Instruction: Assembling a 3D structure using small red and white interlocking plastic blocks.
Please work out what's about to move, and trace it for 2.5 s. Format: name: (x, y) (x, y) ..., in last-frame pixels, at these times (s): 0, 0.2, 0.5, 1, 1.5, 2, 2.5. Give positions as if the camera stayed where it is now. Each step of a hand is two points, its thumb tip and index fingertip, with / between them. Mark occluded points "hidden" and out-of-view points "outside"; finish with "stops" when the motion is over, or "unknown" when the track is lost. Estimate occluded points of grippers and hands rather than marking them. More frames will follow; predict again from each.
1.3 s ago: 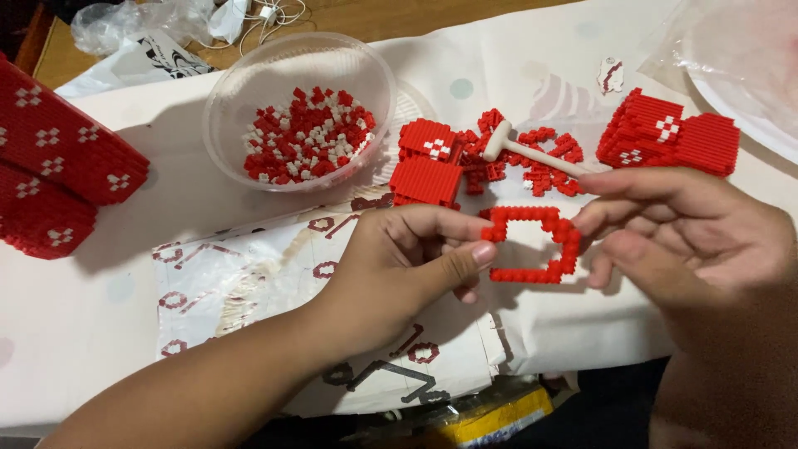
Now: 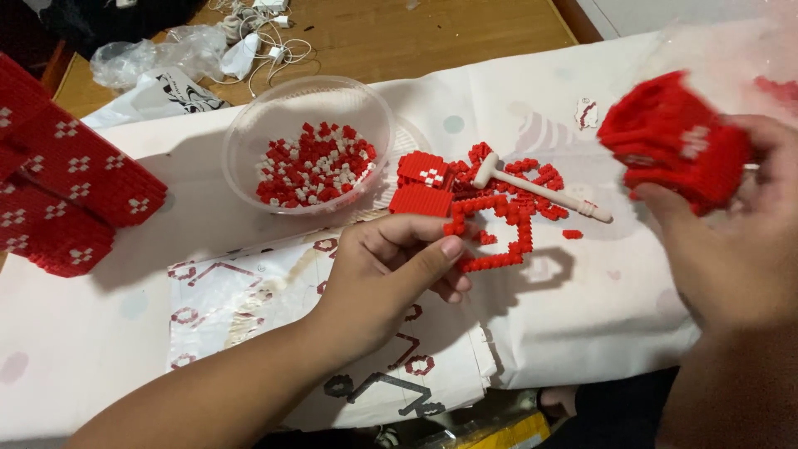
flat red block ring: (490, 233) (485, 229) (463, 226) (462, 215) (449, 218) (452, 219) (461, 236)
hollow red boot-shaped block structure with white flowers: (675, 141) (604, 196) (569, 219) (547, 213) (533, 215) (525, 215) (518, 226)
left hand: (455, 245)/(471, 241) (444, 243)/(458, 234) (423, 230)/(441, 228) (425, 216)/(442, 216) (425, 220)/(459, 209) (441, 234)/(454, 195) (471, 290)/(460, 175)
right hand: (630, 188)/(724, 128) (571, 256)/(603, 168) (524, 276)/(567, 184) (512, 260)/(550, 188) (511, 252)/(540, 186) (506, 246)/(540, 180) (517, 259)/(554, 190)

